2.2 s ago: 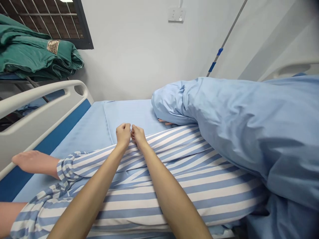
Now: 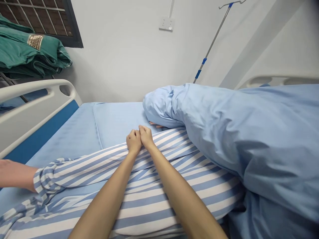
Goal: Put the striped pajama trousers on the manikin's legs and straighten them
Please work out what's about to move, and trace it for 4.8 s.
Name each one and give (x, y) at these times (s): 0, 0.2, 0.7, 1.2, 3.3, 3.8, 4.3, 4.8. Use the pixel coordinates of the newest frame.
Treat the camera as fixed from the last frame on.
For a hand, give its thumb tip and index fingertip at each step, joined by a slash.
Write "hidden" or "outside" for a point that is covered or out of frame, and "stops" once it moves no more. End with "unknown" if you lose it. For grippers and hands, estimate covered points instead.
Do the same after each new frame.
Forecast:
blue and white striped pajama trousers: (145, 179) (144, 178) (145, 178) (149, 175) (157, 173) (155, 176) (154, 174) (156, 179)
left hand: (137, 130)/(137, 137) (137, 132)/(138, 138) (139, 132)/(139, 138) (147, 125)/(149, 130) (158, 124)/(158, 127) (159, 126)/(160, 128) (169, 116)/(169, 122) (169, 119)/(172, 124)
right hand: (140, 125)/(142, 132) (140, 120)/(143, 128) (146, 125)/(147, 133) (152, 121)/(153, 128) (161, 118)/(161, 124) (171, 119)/(171, 126) (174, 117)/(172, 123) (176, 114)/(176, 121)

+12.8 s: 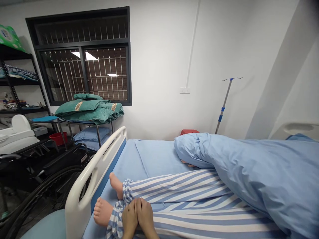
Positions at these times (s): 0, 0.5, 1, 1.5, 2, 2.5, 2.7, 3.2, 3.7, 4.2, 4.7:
blue and white striped pajama trousers: (179, 204) (184, 210) (184, 211) (183, 209) (180, 206) stops
left hand: (133, 207)/(135, 200) (135, 202)/(135, 202) (137, 203)/(138, 201) (137, 203)/(138, 201) (134, 203)/(134, 203) (137, 195)/(138, 200) (139, 191)/(142, 199) (139, 204)/(140, 201) (143, 201)/(142, 207) (144, 204)/(143, 210) (148, 191)/(150, 200)
right hand: (138, 197)/(135, 205) (140, 196)/(137, 205) (142, 196)/(139, 205) (141, 197)/(139, 207) (137, 198)/(135, 208) (140, 196)/(137, 206) (142, 193)/(139, 204) (142, 198)/(143, 207) (148, 196)/(147, 205) (151, 200)/(150, 209) (153, 193)/(150, 204)

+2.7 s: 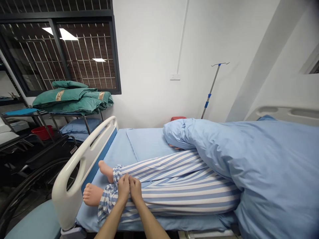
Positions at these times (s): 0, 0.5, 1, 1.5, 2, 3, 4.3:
left hand: (127, 174)/(130, 180) (128, 185)/(129, 183) (131, 183)/(132, 187) (133, 185)/(132, 189) (135, 174)/(138, 180) (137, 183)/(138, 189) (142, 180)/(143, 188)
right hand: (131, 176)/(128, 185) (131, 180)/(131, 187) (136, 178)/(135, 185) (139, 181)/(138, 188) (141, 175)/(138, 184) (143, 172)/(145, 183) (146, 177)/(143, 187)

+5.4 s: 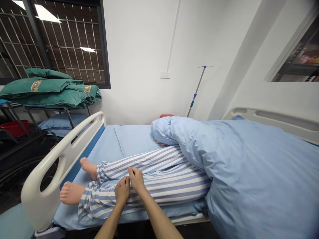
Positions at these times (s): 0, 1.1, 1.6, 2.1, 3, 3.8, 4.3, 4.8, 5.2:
left hand: (128, 178)/(129, 183) (132, 171)/(135, 176) (133, 175)/(134, 179) (133, 174)/(134, 179) unknown
right hand: (130, 168)/(130, 178) (137, 170)/(133, 178) (137, 169)/(134, 176) (142, 174)/(139, 181) (150, 173)/(149, 171) (152, 171)/(152, 180) (156, 166)/(153, 174) (159, 166)/(158, 174) (160, 163)/(161, 171)

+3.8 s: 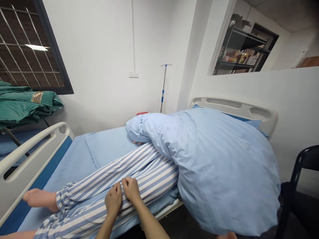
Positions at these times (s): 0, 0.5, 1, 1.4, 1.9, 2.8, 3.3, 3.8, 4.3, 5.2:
blue and white striped pajama trousers: (118, 190) (118, 189) (120, 188) (118, 188) (118, 188) (120, 186) (120, 186) (122, 186) (122, 181) (122, 186)
left hand: (119, 185)/(121, 188) (124, 173)/(126, 181) (127, 177)/(130, 182) (129, 177)/(130, 184) (131, 178)/(131, 186) (138, 175)/(138, 177) (138, 176)/(138, 174) (137, 177)/(138, 175) (143, 162)/(146, 169) (142, 170)/(145, 174)
right hand: (124, 178)/(125, 187) (128, 171)/(125, 181) (130, 170)/(131, 178) (131, 167)/(133, 175) (138, 171)/(137, 179) (140, 169)/(138, 177) (141, 162)/(140, 170) (141, 167)/(140, 174) (146, 164)/(142, 170) (144, 160)/(146, 169)

